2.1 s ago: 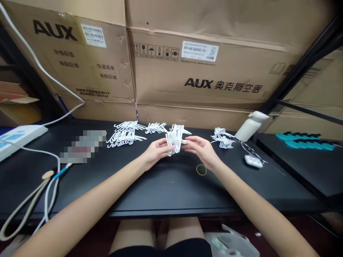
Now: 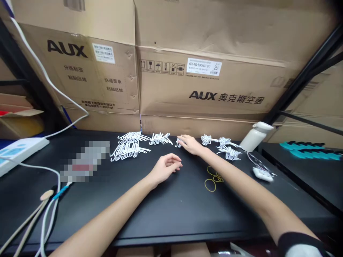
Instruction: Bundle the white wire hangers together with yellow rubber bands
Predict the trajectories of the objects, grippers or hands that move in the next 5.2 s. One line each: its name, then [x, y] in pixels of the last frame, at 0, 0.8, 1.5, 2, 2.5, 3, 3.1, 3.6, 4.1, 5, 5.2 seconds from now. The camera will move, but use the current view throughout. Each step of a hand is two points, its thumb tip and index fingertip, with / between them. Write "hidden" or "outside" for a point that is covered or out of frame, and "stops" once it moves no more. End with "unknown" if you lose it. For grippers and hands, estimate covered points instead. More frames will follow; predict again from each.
loose pile of white wire hangers: [180, 142] [159, 149] [164, 149] [166, 151] [163, 151] stops
stacked bunch of white wire hangers: hidden hidden hidden hidden [180, 151] [164, 155] [162, 152] [164, 157] [166, 155] [168, 159] [167, 159]
left hand: [183, 163]/[181, 162] [175, 159]/[174, 163] [165, 157]/[163, 145] [170, 162]/[172, 149] [170, 159]/[171, 147] [170, 151]/[169, 149] [168, 148]/[167, 147] [170, 158]/[167, 153] [172, 155]/[170, 152] stops
right hand: [179, 141]/[177, 137] [158, 152]/[155, 147] [176, 152]/[172, 151] [174, 152]/[174, 153] [185, 152]/[186, 154] [177, 149]/[175, 151] [175, 147]/[175, 150] [180, 154]/[181, 156] [191, 157]/[192, 158] [180, 160]/[181, 162] [180, 160]/[181, 162]

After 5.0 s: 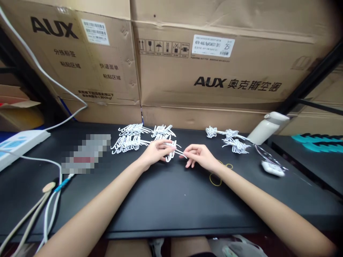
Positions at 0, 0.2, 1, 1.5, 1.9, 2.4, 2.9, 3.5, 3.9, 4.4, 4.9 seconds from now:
stacked bunch of white wire hangers: [171, 151] [170, 152] [160, 136] [160, 135] [168, 149] [172, 152] [173, 153] [172, 155] [172, 157] [173, 156] [176, 149]
left hand: [177, 148]/[174, 144] [176, 146]/[174, 144] [163, 133]/[162, 129] [166, 135]/[164, 131] [176, 149]/[173, 140] [178, 150]/[176, 142] [179, 149]/[178, 140] [177, 146]/[178, 145] [178, 148]/[180, 145] [178, 147]/[181, 144] [181, 151]/[185, 149]
right hand: [184, 153]/[185, 155] [184, 153]/[184, 155] [181, 145]/[181, 146] [194, 147]/[194, 149] [193, 150]/[193, 152] [187, 153]/[187, 155] [186, 156]/[183, 156] [185, 157]/[182, 157] [185, 159]/[184, 160] [184, 159]/[183, 161] [187, 153]/[185, 154]

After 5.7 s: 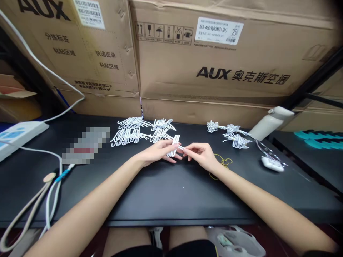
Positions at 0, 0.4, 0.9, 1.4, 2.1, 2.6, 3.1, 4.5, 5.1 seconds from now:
stacked bunch of white wire hangers: [174, 146] [166, 140] [161, 133] [159, 131] [160, 130] [160, 130] [161, 132] [169, 137] [159, 137]
left hand: [180, 146]/[184, 149] [174, 137]/[177, 141] [169, 131]/[170, 133] [166, 128]/[167, 131] [167, 129]/[166, 131] [168, 130]/[167, 133] [168, 131]/[166, 132] [175, 135]/[176, 135] [168, 134]/[169, 139]
right hand: [185, 152]/[182, 153] [185, 138]/[181, 142] [176, 139]/[176, 141] [174, 139]/[174, 141] [178, 138]/[177, 139] [180, 138]/[178, 140] [185, 140]/[184, 140] [186, 137]/[182, 138] [174, 146]/[174, 149]

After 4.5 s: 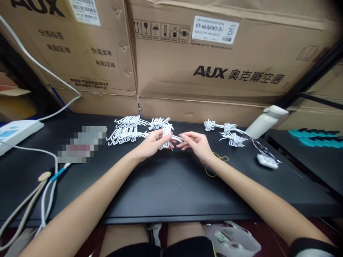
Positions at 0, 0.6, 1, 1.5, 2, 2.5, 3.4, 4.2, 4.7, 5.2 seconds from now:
stacked bunch of white wire hangers: [166, 136] [156, 136] [157, 131] [164, 139] [170, 144] [150, 130] [162, 142] [168, 145] [156, 132] [146, 127]
left hand: [172, 134]/[172, 134] [165, 132]/[165, 137] [167, 132]/[165, 136] [173, 138]/[172, 140] [178, 146]/[178, 147] [161, 126]/[162, 130] [173, 142]/[172, 145] [178, 142]/[177, 146] [165, 129]/[165, 128] [146, 116]/[153, 119]
right hand: [183, 136]/[179, 137] [171, 145]/[171, 147] [184, 143]/[185, 146] [185, 144]/[184, 144] [178, 148]/[178, 149] [170, 143]/[171, 144] [186, 151]/[187, 151] [180, 150]/[180, 151] [177, 139]/[177, 144] [171, 143]/[171, 145]

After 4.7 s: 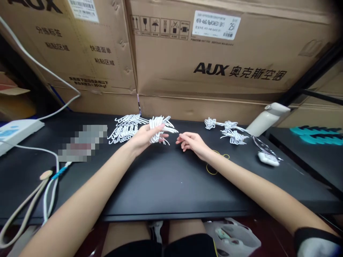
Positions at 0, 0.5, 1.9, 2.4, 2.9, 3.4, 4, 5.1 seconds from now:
stacked bunch of white wire hangers: [156, 130] [147, 125] [172, 143] [170, 144] [171, 143] [170, 143] [169, 144] [151, 130]
left hand: [165, 127]/[165, 126] [146, 114]/[153, 117] [179, 143]/[179, 141] [177, 138]/[178, 140] [178, 138]/[178, 141] [179, 140]/[178, 142] [180, 141]/[178, 143] [156, 119]/[157, 122]
right hand: [177, 136]/[178, 142] [171, 141]/[171, 143] [183, 148]/[183, 150] [184, 148]/[184, 150] [184, 148]/[184, 150] [183, 148]/[182, 150] [181, 148]/[180, 149] [172, 140]/[175, 143]

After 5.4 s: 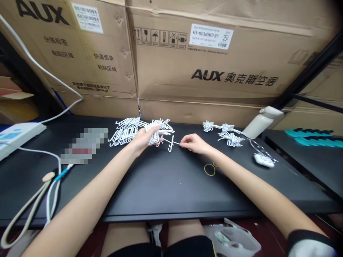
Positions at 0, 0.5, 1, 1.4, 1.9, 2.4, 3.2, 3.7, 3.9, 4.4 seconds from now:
stacked bunch of white wire hangers: [153, 133] [164, 142] [170, 145] [164, 139] [147, 130] [163, 141] [165, 143] [169, 144] [166, 142] [146, 128]
left hand: [162, 127]/[162, 129] [174, 139]/[172, 142] [178, 142]/[177, 146] [174, 137]/[172, 136] [156, 124]/[155, 125] [173, 140]/[171, 139] [176, 142]/[172, 142] [178, 145]/[175, 143] [175, 140]/[171, 140] [149, 119]/[151, 120]
right hand: [180, 146]/[182, 147] [194, 145]/[194, 147] [185, 148]/[186, 150] [185, 140]/[183, 145] [170, 143]/[170, 145] [193, 150]/[194, 150] [190, 151]/[190, 151] [182, 148]/[183, 150] [179, 141]/[178, 146] [161, 140]/[161, 142]

